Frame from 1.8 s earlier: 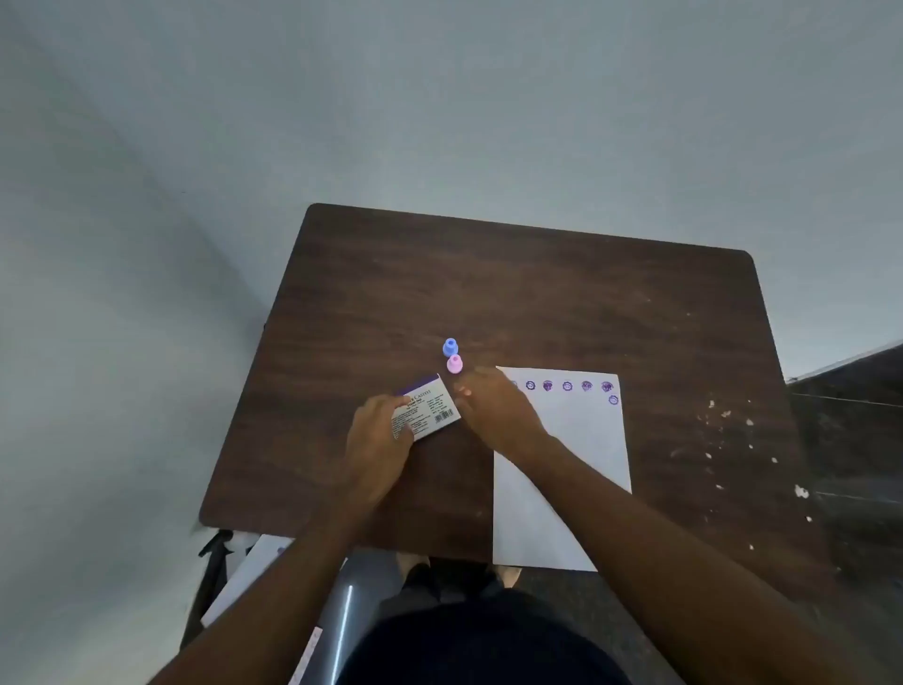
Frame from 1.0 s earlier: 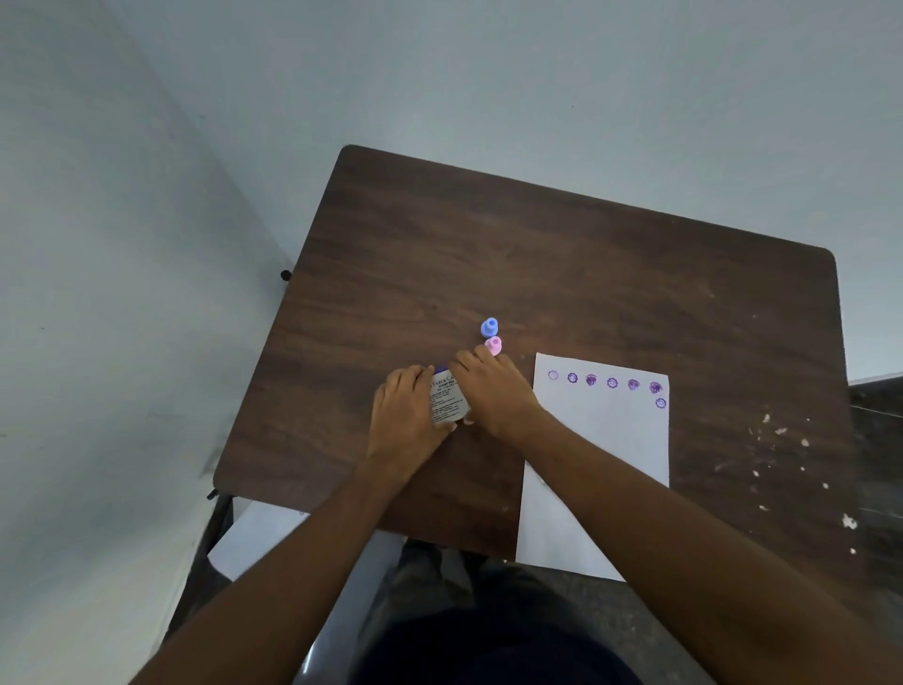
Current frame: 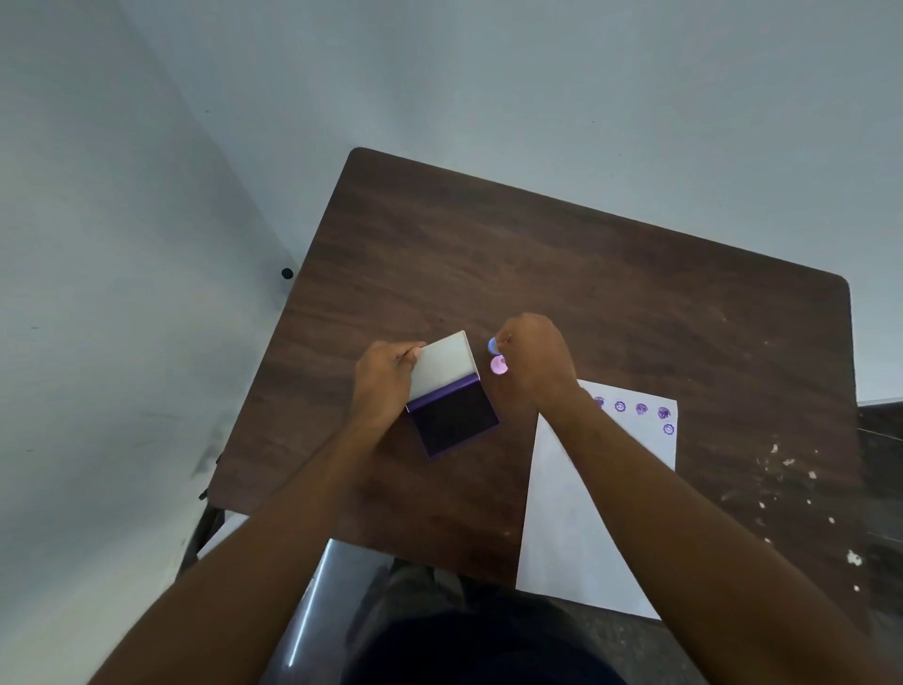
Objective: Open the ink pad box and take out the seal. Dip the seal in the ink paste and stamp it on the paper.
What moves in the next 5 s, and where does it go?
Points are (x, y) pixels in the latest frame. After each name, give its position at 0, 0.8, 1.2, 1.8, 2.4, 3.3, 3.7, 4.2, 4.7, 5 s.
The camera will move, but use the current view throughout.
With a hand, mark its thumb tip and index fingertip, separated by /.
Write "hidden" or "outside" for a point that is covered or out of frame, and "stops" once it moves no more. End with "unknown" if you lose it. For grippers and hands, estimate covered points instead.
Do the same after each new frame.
pink seal stamp: (498, 364) (499, 363) (500, 363) (507, 347) (538, 358) (557, 367) (557, 372) (543, 372) (497, 392) (470, 404)
blue stamp cap with smiley sticker: hidden hidden hidden (498, 344) (529, 357) (501, 370) (511, 373) stops
left hand: (416, 347)/(421, 345) (416, 351)/(412, 333) (420, 352)/(413, 336) (488, 353)/(490, 335) (541, 365)/(525, 341) (496, 364)/(498, 378) (514, 362)/(500, 371) (482, 373)/(481, 376) (476, 448)/(429, 382) (478, 442)/(437, 383)
right hand: (503, 352)/(506, 354) (492, 364)/(507, 351) (490, 367)/(506, 353) (517, 347)/(508, 344) (547, 359)/(523, 348) (566, 367)/(551, 351) (566, 372)/(554, 360) (551, 374)/(540, 366) (499, 386)/(496, 389) (468, 397)/(479, 397)

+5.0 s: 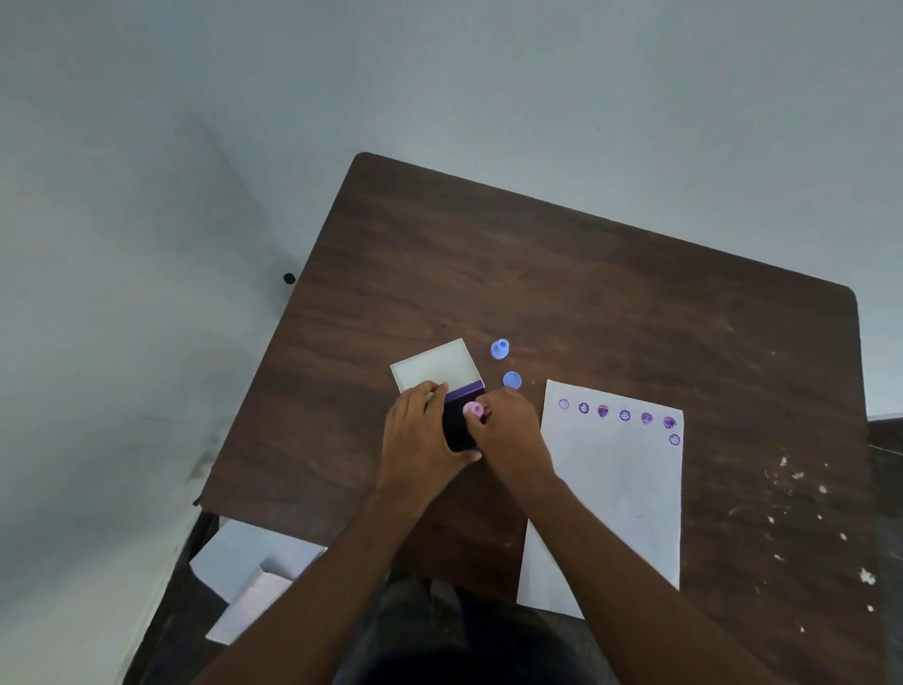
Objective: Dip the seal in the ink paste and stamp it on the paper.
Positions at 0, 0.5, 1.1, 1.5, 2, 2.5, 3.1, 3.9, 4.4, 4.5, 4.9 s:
pink seal stamp: (473, 411) (464, 414) (464, 414) (463, 414) (466, 415) (544, 409) (607, 423) (679, 440) (665, 439) stops
left hand: (480, 450)/(439, 388) (469, 441)/(442, 395) (467, 437)/(444, 394) (464, 438)/(442, 396) (475, 441)/(447, 392) (490, 439)/(470, 378) (555, 431)/(554, 406) (670, 456)/(658, 409) (646, 451)/(641, 413) stops
right hand: (470, 403)/(481, 404) (471, 421)/(473, 421) (472, 420)/(471, 416) (464, 424)/(466, 405) (467, 412)/(476, 413) (547, 411)/(529, 396) (618, 427)/(600, 410) (669, 433)/(676, 442) (655, 437)/(669, 444) stops

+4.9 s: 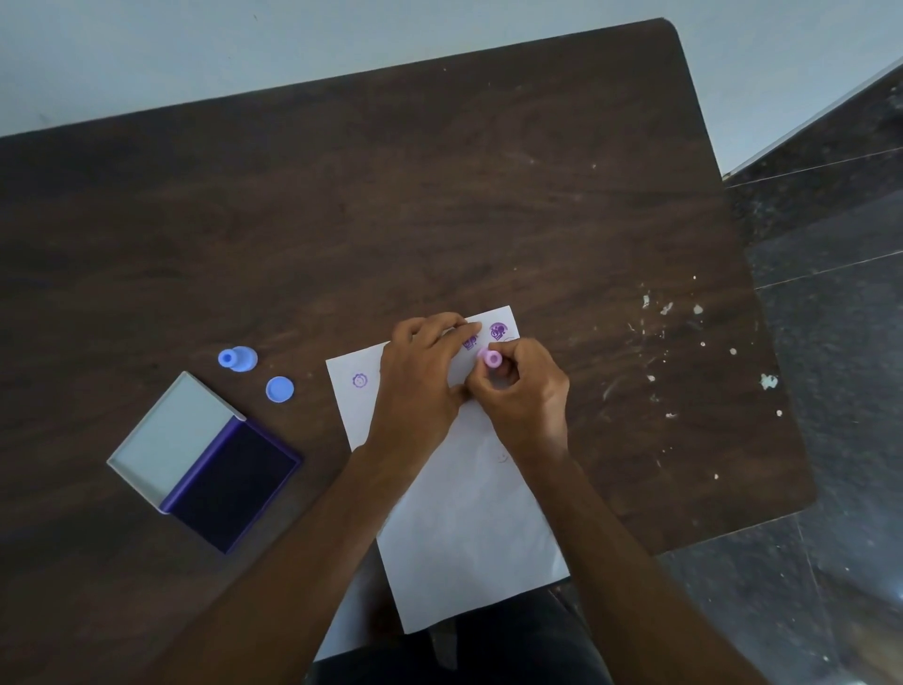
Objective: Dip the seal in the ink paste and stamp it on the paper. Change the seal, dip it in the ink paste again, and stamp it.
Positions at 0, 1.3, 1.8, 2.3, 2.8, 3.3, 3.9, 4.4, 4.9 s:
pink seal stamp: (492, 359) (486, 360) (486, 358) (486, 358) (487, 358) (502, 355) (473, 370) (409, 364) (387, 372)
left hand: (482, 379)/(462, 331) (485, 374)/(459, 333) (487, 374)/(460, 329) (486, 371)/(458, 328) (483, 372)/(457, 330) (488, 380)/(467, 325) (418, 392)/(398, 350) (286, 412)/(259, 390) (283, 383)/(254, 379)
right hand: (477, 361)/(498, 359) (474, 355)/(492, 354) (474, 353)/(491, 355) (471, 354)/(489, 352) (472, 355)/(490, 351) (491, 353)/(502, 354) (478, 365)/(457, 367) (410, 363)/(390, 366) (391, 369)/(361, 375)

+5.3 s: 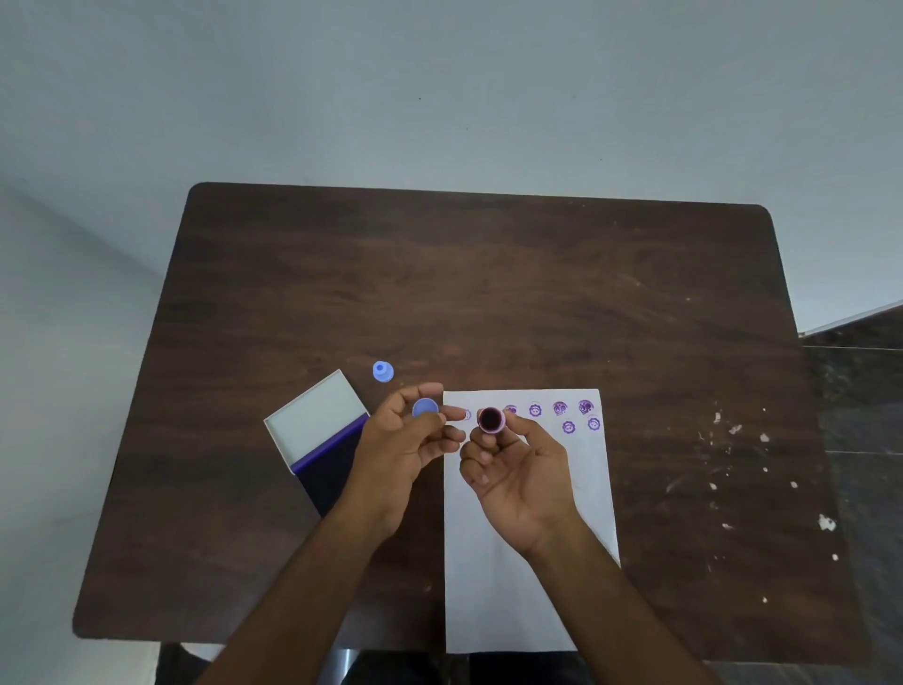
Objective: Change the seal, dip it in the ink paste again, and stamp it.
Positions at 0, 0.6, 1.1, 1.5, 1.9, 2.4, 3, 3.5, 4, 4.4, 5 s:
pink seal stamp: (491, 419) (481, 414) (464, 412) (446, 402) (415, 400) (390, 400) hidden hidden hidden hidden hidden
blue seal stamp: (382, 371) (382, 371) (382, 371) (382, 371) (382, 371) (382, 371) (382, 371) (382, 369) (384, 368) (353, 368) (365, 404)
blue stamp cap with smiley sticker: (425, 408) (452, 412) (453, 410) (438, 404) (404, 405) hidden hidden hidden hidden hidden hidden
pink stamp cap with smiley sticker: hidden hidden hidden hidden hidden hidden hidden hidden hidden (341, 367) (355, 402)
left hand: (436, 407)/(441, 391) (466, 417)/(450, 376) (464, 419)/(439, 370) (450, 415)/(422, 361) (412, 421)/(392, 366) (305, 424)/(318, 404) (293, 422)/(305, 398) (279, 422)/(291, 400) (286, 426)/(297, 404) (300, 391)/(294, 352) (358, 421)/(339, 381)
right hand: (498, 413)/(472, 418) (489, 409)/(469, 407) (475, 406)/(452, 409) (461, 397)/(436, 397) (413, 396)/(400, 397) (394, 387)/(400, 407) (380, 378)/(402, 366) (358, 371)/(383, 366) (370, 372)/(388, 371) (353, 362)/(348, 368) (357, 391)/(341, 393)

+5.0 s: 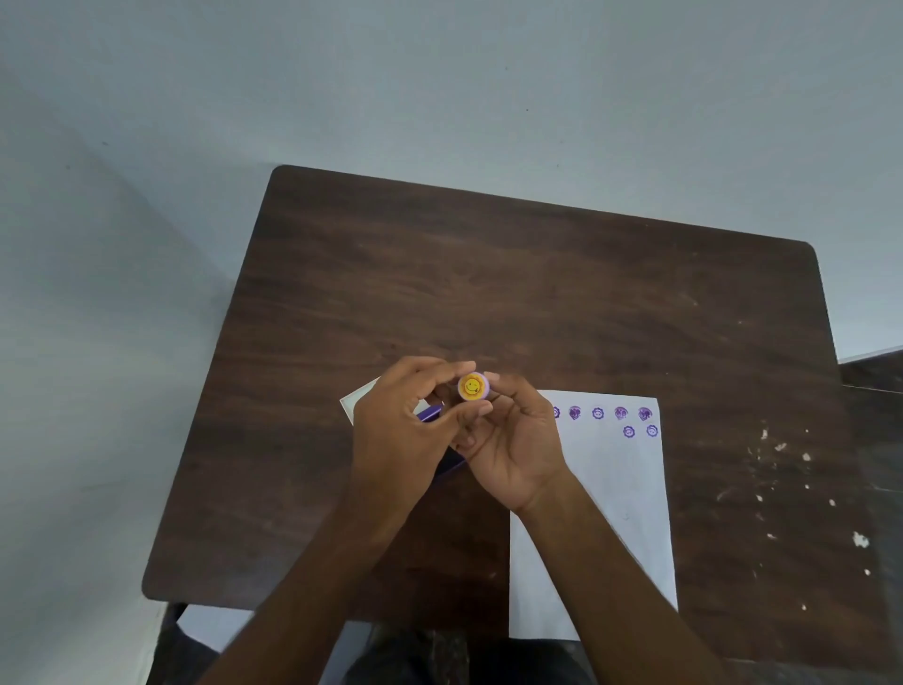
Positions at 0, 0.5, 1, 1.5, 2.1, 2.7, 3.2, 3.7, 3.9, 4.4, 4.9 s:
blue seal stamp: (478, 388) (483, 392) (481, 394) (482, 389) (474, 385) (485, 386) (495, 380) (525, 379) (533, 380) (524, 378) (509, 379)
pink stamp cap with smiley sticker: (473, 386) (479, 390) (477, 392) (476, 387) (464, 385) (464, 380) (462, 364) (452, 359) (453, 370) stops
left hand: (482, 403)/(459, 364) (487, 409)/(463, 370) (487, 410)/(461, 373) (484, 405)/(459, 368) (471, 399)/(451, 363) (474, 394)/(458, 358) (464, 363)/(468, 359) (457, 351)/(453, 355) (452, 361)/(450, 367) (443, 364)/(446, 383) (433, 398)/(436, 400)
right hand: (476, 375)/(453, 376) (480, 379)/(458, 380) (479, 376)/(456, 379) (477, 372)/(457, 375) (468, 372)/(446, 374) (488, 375)/(468, 380) (502, 371)/(482, 377) (525, 370)/(503, 377) (533, 370)/(515, 380) (525, 369)/(500, 378) (506, 371)/(481, 381)

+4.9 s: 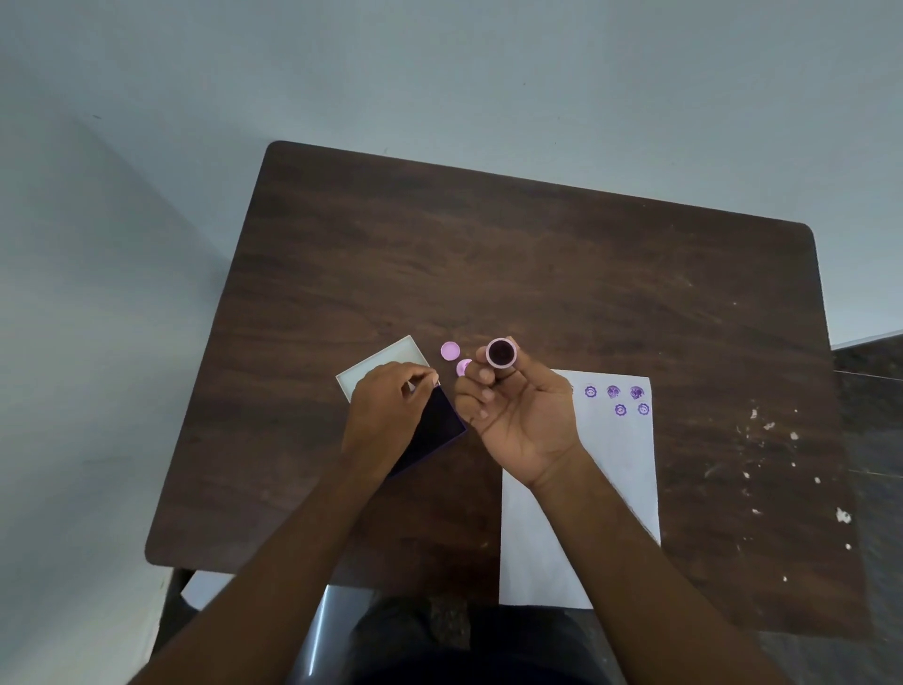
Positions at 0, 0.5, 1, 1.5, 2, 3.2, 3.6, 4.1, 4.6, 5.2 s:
blue seal stamp: (501, 353) (458, 380) (419, 418) (424, 425) (424, 424) (498, 411) (611, 415) (647, 411) (606, 402) (606, 406)
left hand: (427, 373)/(431, 376) (419, 424)/(399, 394) (429, 447)/(393, 400) (428, 448)/(397, 401) (424, 449)/(396, 402) (434, 452)/(398, 391) (535, 428)/(533, 392) (598, 437)/(588, 378) (606, 430)/(591, 377) (600, 430)/(591, 374)
right hand: (498, 345)/(473, 355) (466, 379)/(453, 381) (408, 418)/(427, 414) (411, 429)/(431, 414) (412, 428)/(432, 405) (505, 410)/(488, 406) (615, 416)/(595, 404) (643, 413)/(649, 409) (596, 405)/(616, 403) (593, 411)/(614, 406)

